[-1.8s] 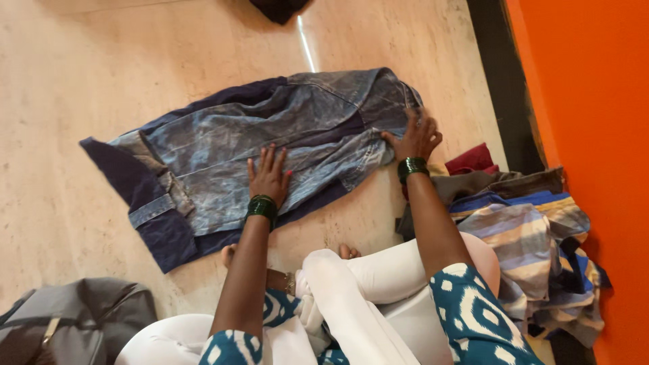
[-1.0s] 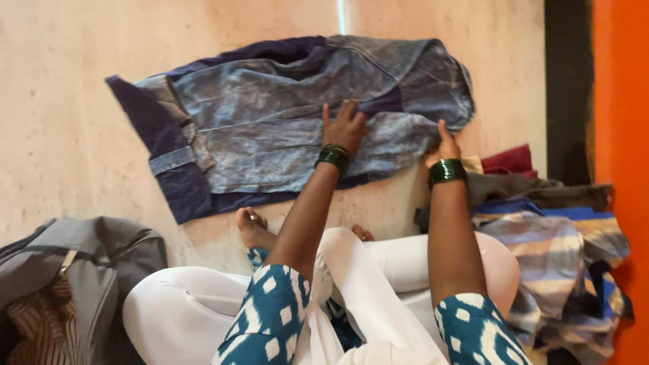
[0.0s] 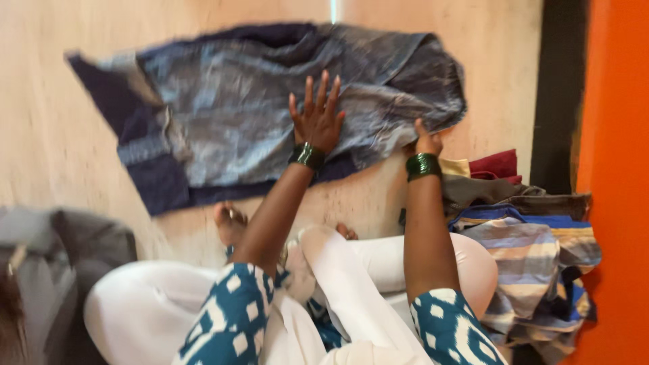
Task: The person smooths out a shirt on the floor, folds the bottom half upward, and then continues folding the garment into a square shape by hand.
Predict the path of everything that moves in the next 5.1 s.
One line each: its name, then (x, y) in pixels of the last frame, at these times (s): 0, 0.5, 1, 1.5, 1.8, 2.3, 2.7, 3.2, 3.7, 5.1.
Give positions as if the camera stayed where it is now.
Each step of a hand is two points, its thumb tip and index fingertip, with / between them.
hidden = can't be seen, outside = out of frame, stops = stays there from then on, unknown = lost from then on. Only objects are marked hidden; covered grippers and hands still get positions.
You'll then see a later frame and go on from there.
blue denim shirt with orange collar tips: (269, 109) (283, 112) (277, 118) (300, 99) (328, 121) (317, 116) (315, 121) (331, 128) (335, 131) (380, 118)
left hand: (338, 112)/(335, 86) (200, 143)/(154, 136) (136, 151)/(113, 126) (320, 143)/(296, 97) (396, 158)/(399, 122) (347, 133)/(338, 101) (343, 146)/(336, 110) (394, 176)/(381, 137) (417, 176)/(418, 140) (369, 143)/(375, 110)
right hand: (419, 123)/(424, 124) (411, 108)/(425, 100) (286, 130)/(302, 99) (328, 99)/(314, 104) (389, 105)/(384, 105) (414, 86)/(397, 85) (383, 157)/(385, 149) (399, 119)/(395, 123) (391, 115)/(395, 101) (397, 114)/(398, 87)

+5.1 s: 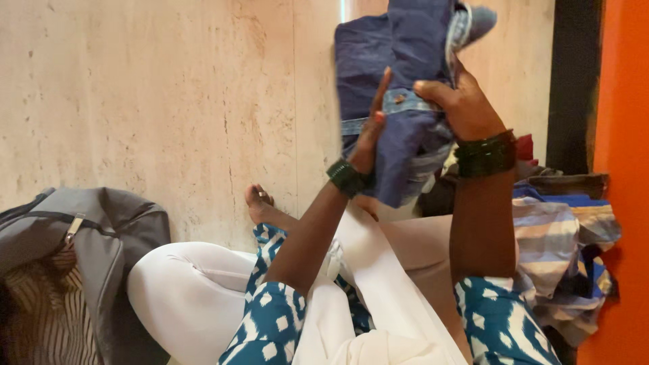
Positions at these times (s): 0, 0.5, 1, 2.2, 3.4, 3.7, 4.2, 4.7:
blue denim shirt with orange collar tips: (401, 96) (290, 110) (304, 111) (316, 89) (279, 99) (274, 98) (281, 93) (291, 92)
left hand: (389, 120)/(394, 90) (215, 98)/(227, 79) (202, 94)/(189, 95) (246, 118)/(252, 128) (199, 77)/(213, 75) (204, 66)/(206, 67) (210, 77)/(202, 81) (210, 98)/(221, 112)
right hand: (418, 89)/(419, 66) (274, 88)/(283, 63) (375, 127)/(403, 113) (374, 139)/(372, 130) (253, 47)/(250, 48) (260, 42)/(255, 39) (243, 45)/(258, 24) (262, 61)/(271, 38)

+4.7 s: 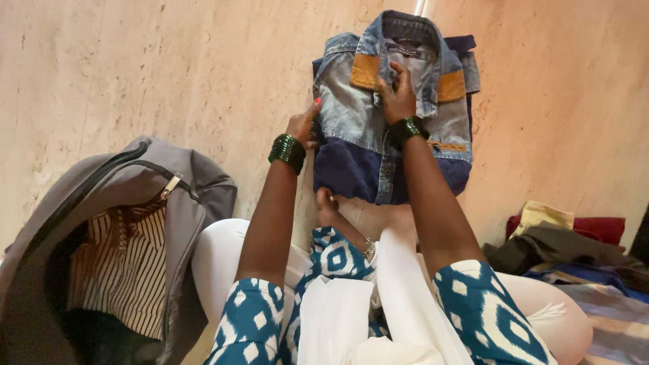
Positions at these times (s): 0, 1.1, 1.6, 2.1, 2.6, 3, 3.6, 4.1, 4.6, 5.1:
blue denim shirt with orange collar tips: (393, 117) (410, 138) (415, 140) (409, 128) (408, 133) (408, 131) (410, 137) (396, 135) (395, 130) (399, 136)
left hand: (316, 103)/(318, 117) (339, 169)/(340, 150) (349, 106)/(343, 113) (345, 94)/(336, 85) (402, 107)/(391, 73) (389, 103)/(379, 88) (423, 207)/(430, 172) (411, 210)/(425, 180) (412, 208)/(424, 181) (408, 210)/(427, 186)
right hand: (380, 83)/(393, 64) (494, 84)/(498, 83) (444, 68)/(465, 68) (443, 79)/(450, 67) (447, 100)/(475, 79) (447, 106)/(466, 95) (447, 159)/(464, 140) (451, 167)/(441, 171) (439, 168)/(428, 162) (503, 153)/(475, 154)

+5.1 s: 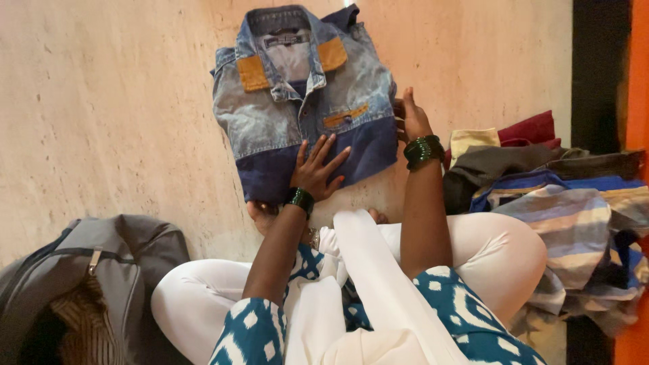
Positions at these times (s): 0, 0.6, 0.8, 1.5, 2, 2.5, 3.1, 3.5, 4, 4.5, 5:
left hand: (343, 176)/(348, 147) (344, 174)/(351, 147) (343, 175)/(352, 149) (343, 174)/(352, 148) (338, 173)/(346, 147) (337, 171)/(346, 146) (339, 171)/(348, 145) (335, 158)/(334, 138) (251, 113)/(245, 124) (263, 148)/(257, 152) (291, 145)/(262, 126)
right hand: (411, 85)/(391, 96) (375, 80)/(372, 80) (369, 63)/(375, 64) (361, 44)/(361, 51) (322, 79)/(332, 67) (389, 29)/(391, 44) (372, 35)/(375, 30) (322, 110)/(337, 78) (325, 118)/(337, 88) (328, 117)/(337, 89) (325, 99)/(334, 73)

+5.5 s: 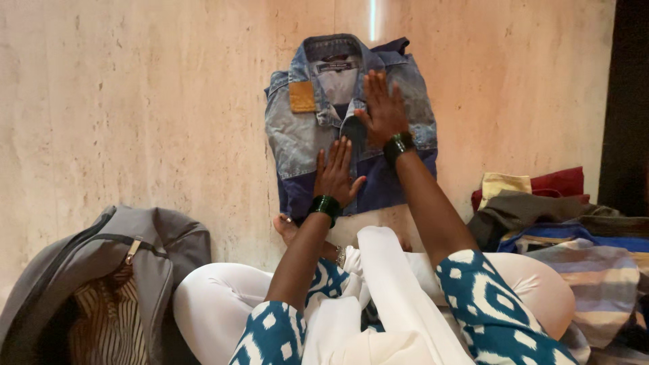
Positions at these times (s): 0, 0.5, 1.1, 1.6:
left hand: (365, 176)/(348, 140) (363, 171)/(345, 137) (307, 150)/(278, 136) (326, 103)/(297, 79)
right hand: (358, 110)/(371, 78) (376, 126)/(400, 101) (375, 139)/(396, 114) (378, 137)/(398, 113)

